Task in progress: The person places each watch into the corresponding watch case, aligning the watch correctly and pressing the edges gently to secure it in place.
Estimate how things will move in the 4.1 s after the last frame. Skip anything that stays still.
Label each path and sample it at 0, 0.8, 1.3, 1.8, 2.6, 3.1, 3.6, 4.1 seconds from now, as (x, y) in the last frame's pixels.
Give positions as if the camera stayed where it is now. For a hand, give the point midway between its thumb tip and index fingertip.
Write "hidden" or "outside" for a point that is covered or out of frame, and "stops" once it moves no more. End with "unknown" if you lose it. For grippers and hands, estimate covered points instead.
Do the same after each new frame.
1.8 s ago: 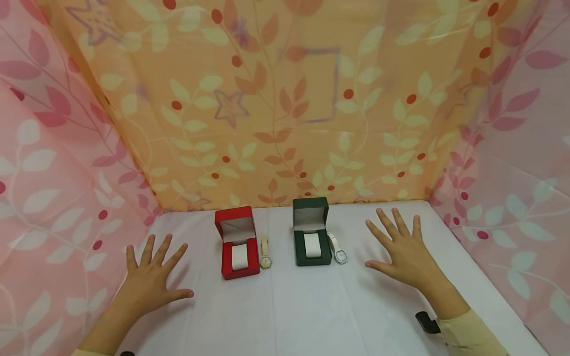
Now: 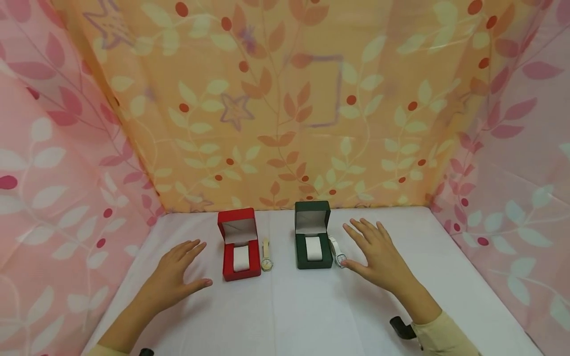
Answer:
left hand: (206, 265) (219, 262) (223, 260) (227, 261) (233, 259) stops
right hand: (343, 246) (329, 248) (320, 251) (309, 253) (294, 254) (285, 254) (279, 255) (274, 255)

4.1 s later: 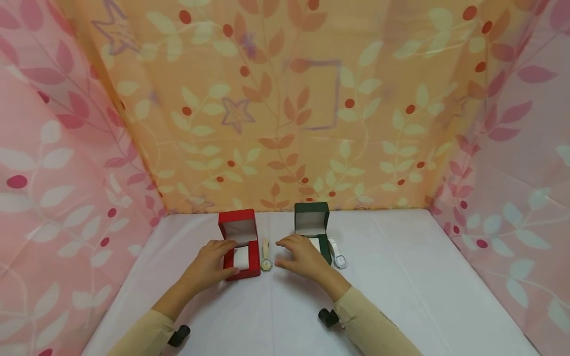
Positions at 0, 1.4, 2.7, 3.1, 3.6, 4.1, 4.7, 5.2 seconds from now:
right hand: (274, 255) (268, 262) (265, 263) (265, 264) (266, 262) (267, 259) stops

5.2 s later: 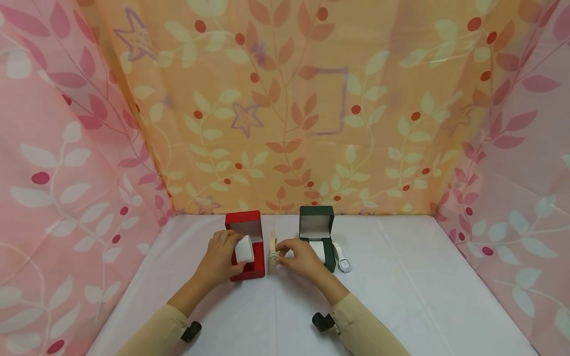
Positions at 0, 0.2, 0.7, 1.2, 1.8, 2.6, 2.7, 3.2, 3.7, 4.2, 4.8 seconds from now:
cream-strapped round watch: (274, 258) (277, 258) (287, 259) (298, 264) (311, 269) (317, 273) (316, 273) (313, 273) (308, 279) (304, 283) (300, 285)
white watch cushion: (244, 249) (245, 250) (251, 252) (257, 256) (265, 262) (273, 269) (274, 270) (279, 274) (286, 280) stops
left hand: (241, 252) (242, 252) (248, 255) (256, 258) (262, 265) (271, 274) (273, 274) (275, 277) (283, 283) stops
right hand: (274, 257) (277, 257) (286, 258) (299, 263) (312, 268) (317, 273) (317, 272) (313, 271) (308, 276) (303, 280) (300, 281)

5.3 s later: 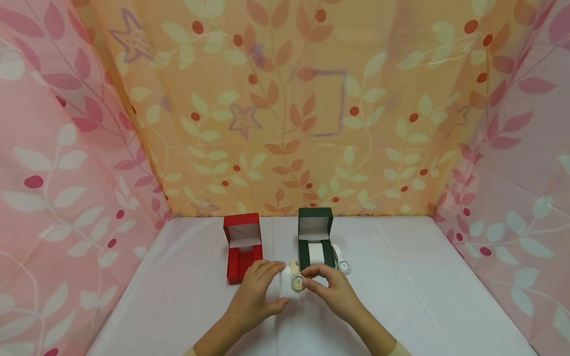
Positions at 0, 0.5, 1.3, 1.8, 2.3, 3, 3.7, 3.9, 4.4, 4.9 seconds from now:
cream-strapped round watch: (298, 283) (292, 271) (294, 270) (296, 266) (294, 265) (292, 264) (290, 264) (292, 267) (297, 278) (298, 280)
white watch cushion: (289, 282) (286, 274) (287, 273) (288, 271) (287, 271) (285, 270) (284, 269) (285, 270) (291, 278) (292, 280)
left hand: (287, 285) (283, 277) (284, 276) (283, 276) (282, 276) (281, 275) (279, 272) (280, 274) (283, 281) (285, 282)

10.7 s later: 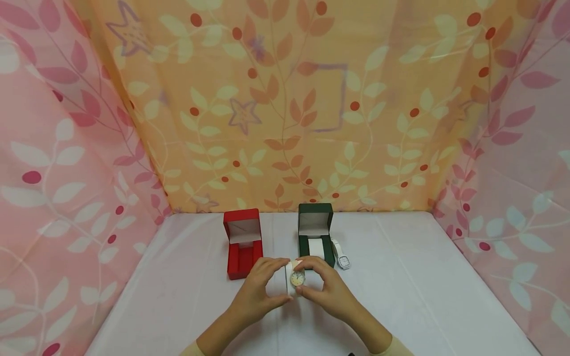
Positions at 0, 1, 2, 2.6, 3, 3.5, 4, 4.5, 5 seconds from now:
cream-strapped round watch: (297, 279) (297, 279) (291, 271) (287, 271) (276, 264) (266, 256) (256, 251) (251, 247) (248, 246)
white watch cushion: (295, 278) (295, 278) (291, 273) (287, 273) (276, 266) (266, 258) (256, 252) (252, 250) (247, 249)
left hand: (291, 281) (290, 280) (285, 276) (282, 276) (270, 269) (259, 261) (249, 255) (244, 252) (241, 250)
right hand: (294, 281) (293, 279) (297, 274) (292, 275) (279, 268) (270, 259) (261, 252) (254, 249) (251, 248)

